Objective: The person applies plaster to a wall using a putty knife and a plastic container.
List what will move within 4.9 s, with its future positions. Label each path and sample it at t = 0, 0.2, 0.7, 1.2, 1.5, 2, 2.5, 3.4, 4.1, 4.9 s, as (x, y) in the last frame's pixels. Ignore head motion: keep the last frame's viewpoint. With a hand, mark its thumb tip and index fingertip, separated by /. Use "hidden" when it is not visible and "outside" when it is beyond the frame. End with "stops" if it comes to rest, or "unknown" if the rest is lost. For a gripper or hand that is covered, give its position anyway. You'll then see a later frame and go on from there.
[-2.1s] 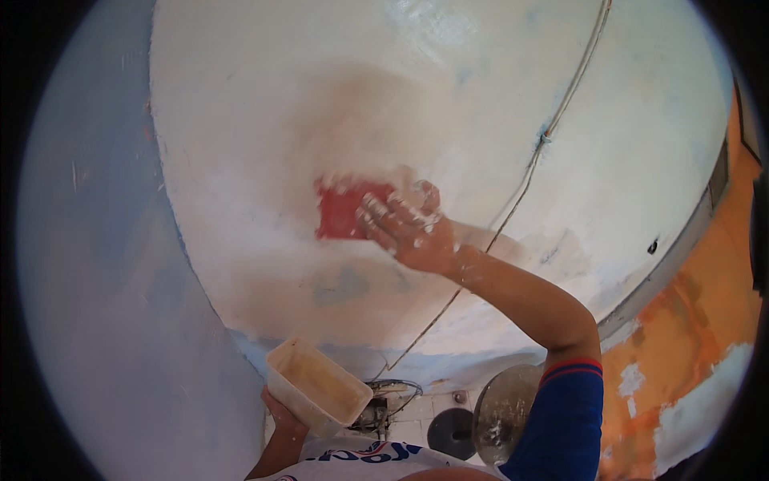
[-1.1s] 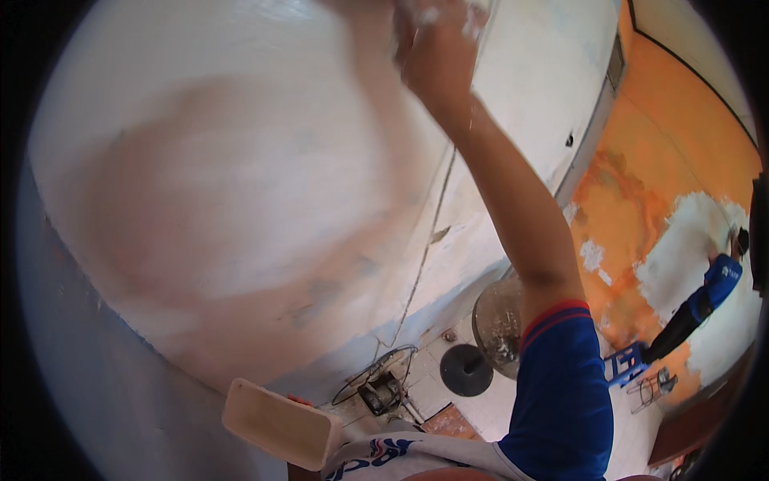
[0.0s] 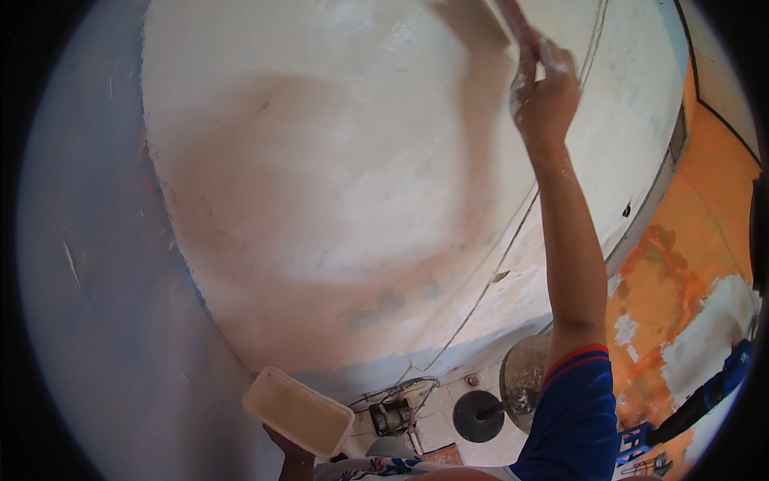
red putty knife: (514, 18) (352, 263) (464, 158) (462, 158) (361, 306) (416, 215) (491, 129) (352, 337) (415, 435) (390, 453)
translucent plastic plaster container: hidden (297, 410) (294, 409) (283, 404) (278, 408) (276, 415) (278, 411) (302, 398) (347, 433) (365, 431)
right hand: (517, 63)/(515, 38) (393, 270)/(379, 259) (475, 205)/(473, 184) (467, 207)/(459, 178) (388, 317)/(374, 304) (432, 256)/(423, 234) (488, 183)/(493, 152) (384, 334)/(373, 320) (458, 430)/(457, 417) (427, 447)/(418, 441)

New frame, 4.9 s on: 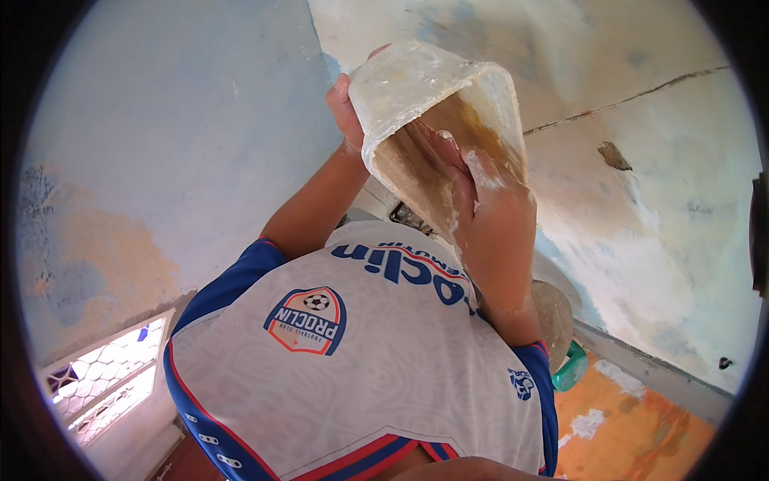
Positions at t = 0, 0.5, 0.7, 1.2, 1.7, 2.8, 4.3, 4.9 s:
red putty knife: (433, 147) (447, 130) (439, 133) (408, 139) (444, 127) (480, 139) (520, 117) (561, 77)
translucent plastic plaster container: (435, 126) (443, 118) (440, 121) (400, 121) (408, 135) (443, 120) (473, 92) (483, 70)
left hand: (323, 82)/(392, 53) (359, 53)/(406, 42) (354, 59)/(410, 44) (312, 81)/(361, 58) (337, 91)/(383, 86) (392, 77)/(441, 81) (410, 62)/(452, 59) (415, 44)/(453, 35)
right hand: (464, 183)/(466, 167) (465, 158)/(468, 137) (460, 160)/(463, 136) (443, 156)/(441, 141) (472, 127)/(462, 113) (488, 157)/(505, 137) (544, 149)/(547, 127) (587, 113)/(586, 85)

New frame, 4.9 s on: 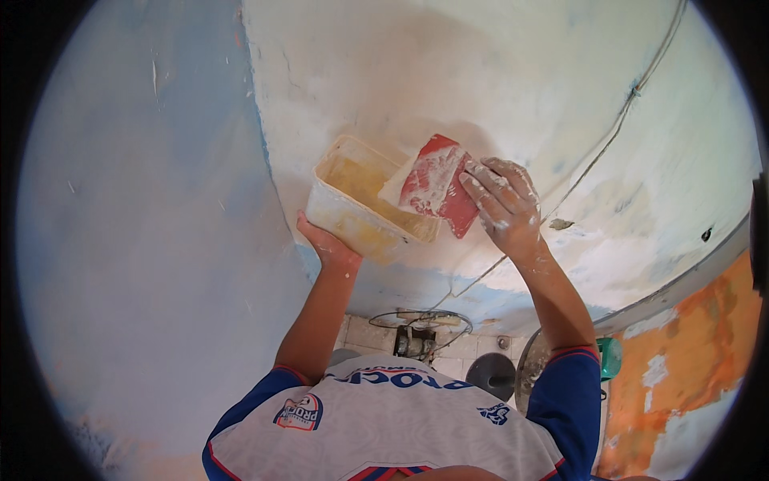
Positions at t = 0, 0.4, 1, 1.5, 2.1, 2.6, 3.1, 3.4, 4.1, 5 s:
red putty knife: (437, 183) (433, 151) (469, 32) (493, 47) (450, 20) (498, 49) (504, 57) (521, 79) (494, 50) (463, 43)
translucent plastic plaster container: (370, 201) (363, 184) (352, 198) (346, 211) (346, 218) (346, 222) (339, 221) (344, 222) (352, 227) (344, 226)
left hand: (302, 210)/(330, 180) (291, 194)/(318, 168) (285, 205)/(312, 181) (279, 213)/(307, 191) (281, 221)/(308, 200) (278, 224)/(306, 203) (275, 223)/(303, 202) (278, 221)/(305, 203) (286, 220)/(315, 202) (278, 221)/(308, 204)
right hand: (475, 198)/(463, 178) (466, 164)/(458, 149) (484, 45)/(491, 44) (502, 54)/(504, 55) (472, 39)/(481, 33) (496, 54)/(503, 55) (502, 62)/(515, 59) (520, 80)/(525, 80) (509, 72)/(522, 73) (472, 52)/(488, 53)

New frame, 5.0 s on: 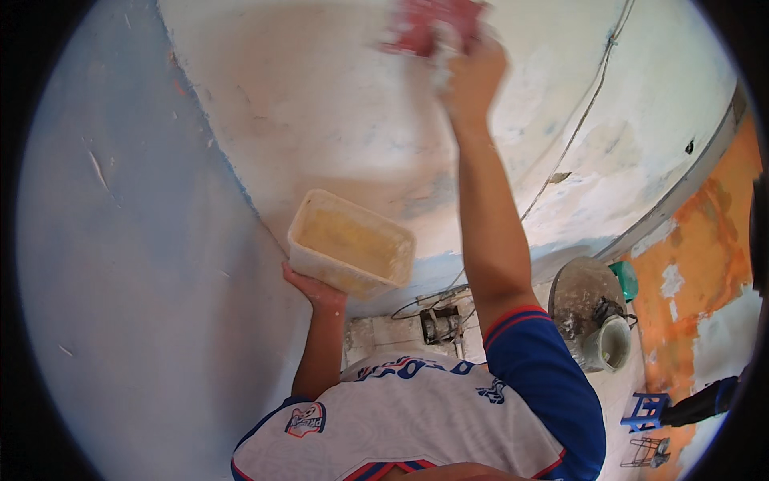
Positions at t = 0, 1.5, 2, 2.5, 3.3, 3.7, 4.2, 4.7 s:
red putty knife: (433, 24) (508, 96) (499, 103) (520, 100) (427, 3) (443, 10) (496, 38) (523, 39)
translucent plastic plaster container: (351, 244) (335, 249) (344, 249) (342, 261) (352, 253) (359, 261) (398, 264) (406, 307)
left hand: (283, 263)/(306, 233) (275, 266)/(292, 235) (283, 266)/(300, 236) (281, 276)/(300, 244) (287, 272)/(308, 241) (299, 285)/(315, 250) (337, 296)/(351, 258) (361, 346)/(363, 304)
right hand: (446, 33)/(461, 30) (512, 93)/(517, 86) (500, 98)/(503, 91) (522, 101)/(525, 94) (446, 5)/(454, 2) (471, 13)/(477, 9) (502, 41)/(497, 36) (539, 43)/(539, 36)

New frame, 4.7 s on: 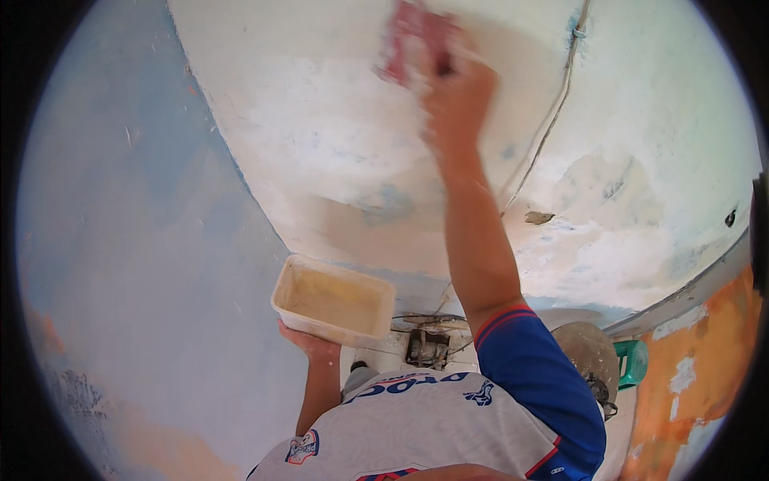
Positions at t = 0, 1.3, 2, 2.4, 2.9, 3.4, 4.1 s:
red putty knife: (417, 42) (529, 72) (542, 101) (542, 106) (479, 100) (448, 99) (311, 84)
translucent plastic plaster container: (333, 302) (321, 274) (314, 274) (319, 274) (343, 282) (361, 296) (329, 301)
left hand: (279, 316)/(296, 284) (272, 265)/(296, 243) (267, 256)/(295, 240) (269, 258)/(298, 242) (294, 270)/(319, 251) (306, 293)/(326, 268) (276, 300)/(296, 275)
right hand: (432, 43)/(447, 36) (539, 75)/(543, 70) (549, 100)/(558, 101) (546, 101)/(555, 102) (483, 104)/(491, 101) (460, 106)/(473, 103) (308, 100)/(329, 76)

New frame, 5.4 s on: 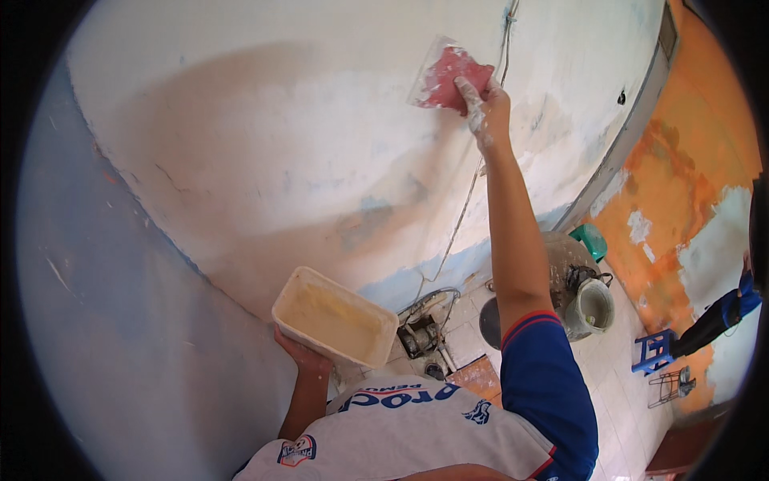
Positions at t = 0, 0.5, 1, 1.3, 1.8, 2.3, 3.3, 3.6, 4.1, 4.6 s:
red putty knife: (451, 76) (461, 90) (484, 102) (452, 193) (467, 261) (483, 251) (509, 233) (524, 244) (451, 332) (396, 385)
translucent plastic plaster container: (334, 319) (327, 321) (358, 304) (378, 271) (391, 254) (401, 270) (423, 294) (416, 305) (362, 357) (349, 376)
left hand: (275, 323)/(295, 296) (271, 330)/(289, 300) (303, 317)/(319, 285) (317, 294)/(334, 258) (337, 295)/(345, 258) (350, 305)/(357, 268) (364, 308)/(382, 277) (355, 304)/(383, 262) (296, 356)/(317, 325) (279, 379)/(297, 355)
right hand: (460, 76)/(463, 71) (469, 90)/(473, 87) (492, 103)/(492, 97) (465, 202)/(465, 190) (467, 267)/(459, 256) (500, 248)/(494, 245) (528, 236)/(526, 224) (552, 243)/(539, 232) (495, 349)/(477, 330) (429, 387)/(424, 377)

